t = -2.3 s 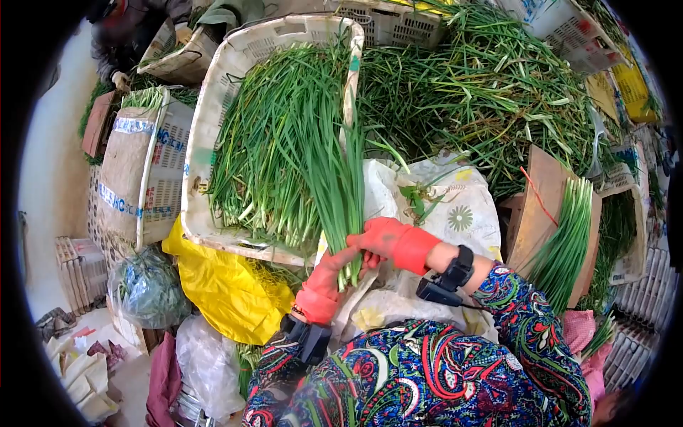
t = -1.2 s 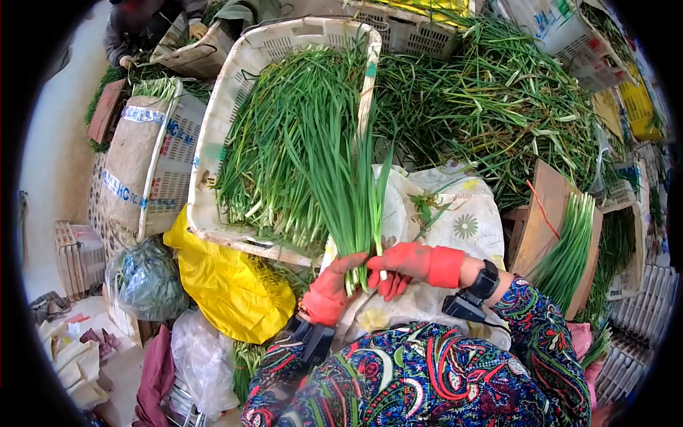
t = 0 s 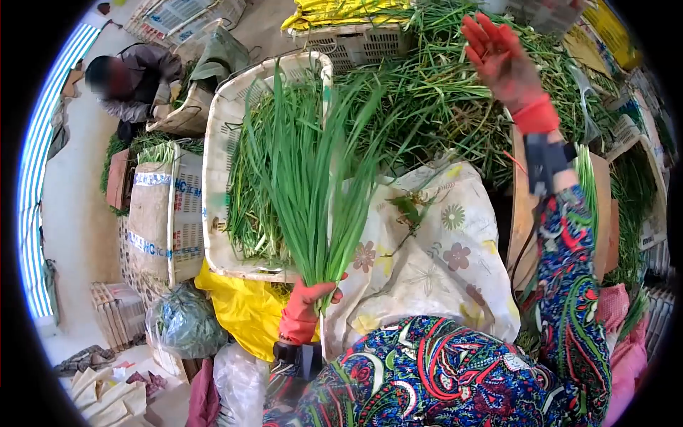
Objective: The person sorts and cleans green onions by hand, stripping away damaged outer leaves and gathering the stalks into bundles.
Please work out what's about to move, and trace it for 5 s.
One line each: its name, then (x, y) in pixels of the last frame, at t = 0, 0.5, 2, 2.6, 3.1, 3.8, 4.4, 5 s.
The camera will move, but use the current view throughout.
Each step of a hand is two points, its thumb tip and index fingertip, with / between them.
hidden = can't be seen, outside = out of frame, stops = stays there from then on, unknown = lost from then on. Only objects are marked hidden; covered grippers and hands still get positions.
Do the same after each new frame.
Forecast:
bunch of green onions: (313, 203) (324, 198) (360, 202) (465, 223) (514, 213) (476, 208) (525, 219) (529, 221)
left hand: (333, 286)/(331, 264) (339, 293)/(338, 270) (205, 262)/(210, 244) (350, 88)/(356, 73) (468, 89)/(473, 90) (455, 122)/(456, 108) (417, 46)/(401, 23) (430, 76)/(419, 101)
right hand: (480, 44)/(453, 42) (362, 214)/(359, 214) (406, 255)/(389, 242) (487, 262)/(450, 270) (525, 266)/(494, 249) (471, 271)/(453, 259) (520, 269)/(503, 252) (524, 271)/(505, 255)

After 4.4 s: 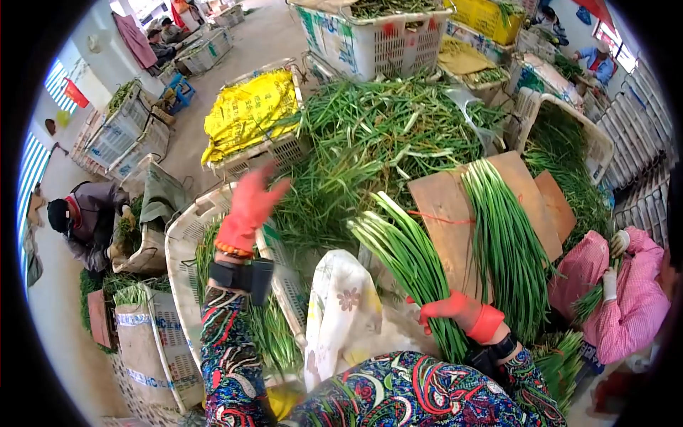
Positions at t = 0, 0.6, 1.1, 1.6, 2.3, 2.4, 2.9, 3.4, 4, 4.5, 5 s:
bunch of green onions: (419, 272) (429, 269) (355, 256) (352, 258) (353, 254) (356, 258) (395, 265) (448, 263) (503, 230) stops
left hand: (287, 182)/(273, 162) (307, 198)/(309, 217) (352, 250)/(366, 236) (326, 249)/(361, 228) (327, 240)/(348, 223) (333, 245)/(353, 223) (355, 242)/(342, 214) (412, 333)/(417, 330) (461, 240)/(484, 210) (465, 231)/(479, 216) (440, 237)/(441, 237)
right hand: (428, 311)/(414, 304) (439, 309)/(422, 303) (358, 303)/(380, 244) (310, 139)/(272, 145) (357, 271)/(356, 212) (364, 298)/(370, 242) (400, 320)/(399, 291) (448, 308)/(446, 296) (492, 245)/(488, 242) (469, 245)/(498, 217) (477, 247)/(500, 217)

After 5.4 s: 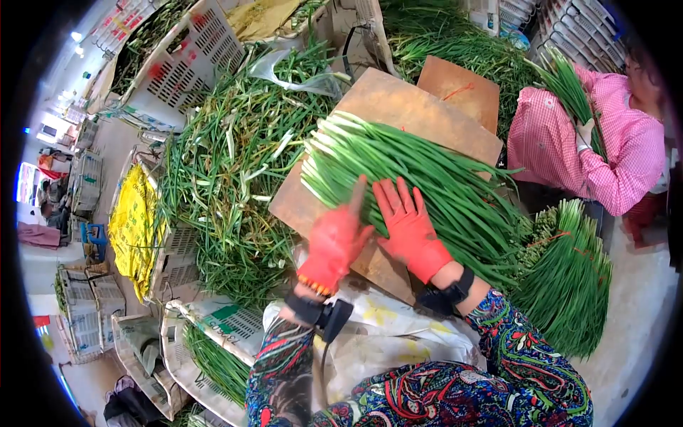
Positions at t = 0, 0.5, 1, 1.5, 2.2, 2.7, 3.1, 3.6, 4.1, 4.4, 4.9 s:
pile of cleaned green onions: (427, 165) (419, 189) (361, 196) (376, 193) stops
bunch of green onions: hidden hidden hidden hidden (277, 387) (272, 388) (256, 396) (232, 400) outside (301, 417) (275, 360)
left hand: (368, 231)/(357, 183) (372, 223)/(361, 184) (350, 258)/(343, 208) (275, 403)/(266, 393) (312, 396)/(298, 402) (294, 408)/(292, 405) (284, 412)/(282, 408) outside/(275, 426) outside outside/(280, 404) (260, 347)/(251, 332)
right hand: (378, 237)/(379, 188) (348, 150)/(361, 158) (323, 144)/(322, 115) (255, 373)/(237, 363) (292, 408)/(300, 403) (280, 411)/(288, 413) (265, 417)/(275, 417) (239, 402)/(257, 407) outside (309, 380)/(307, 371) (246, 315)/(246, 326)

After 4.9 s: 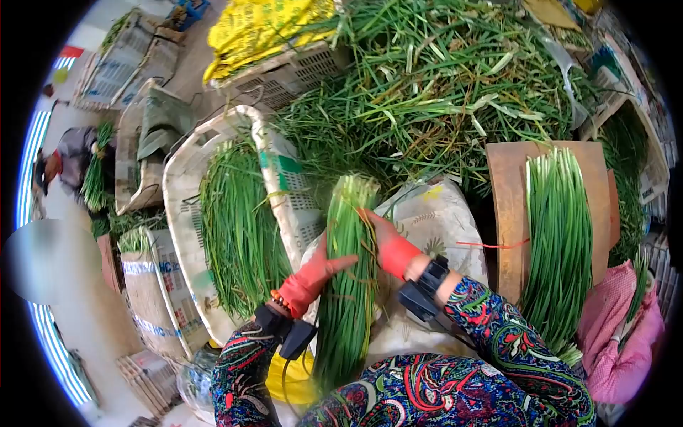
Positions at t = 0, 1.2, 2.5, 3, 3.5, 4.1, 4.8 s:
bunch of green onions: (348, 278) (364, 226) (312, 293) (301, 282) (306, 286) (305, 293) (309, 285)
left hand: (351, 255)/(340, 224) (373, 184)/(368, 170) (308, 374)/(306, 368) (308, 367)/(307, 360) stops
right hand: (362, 206)/(346, 215) (363, 165)/(355, 173) (356, 175)/(335, 185) (517, 28)/(498, 12) unknown

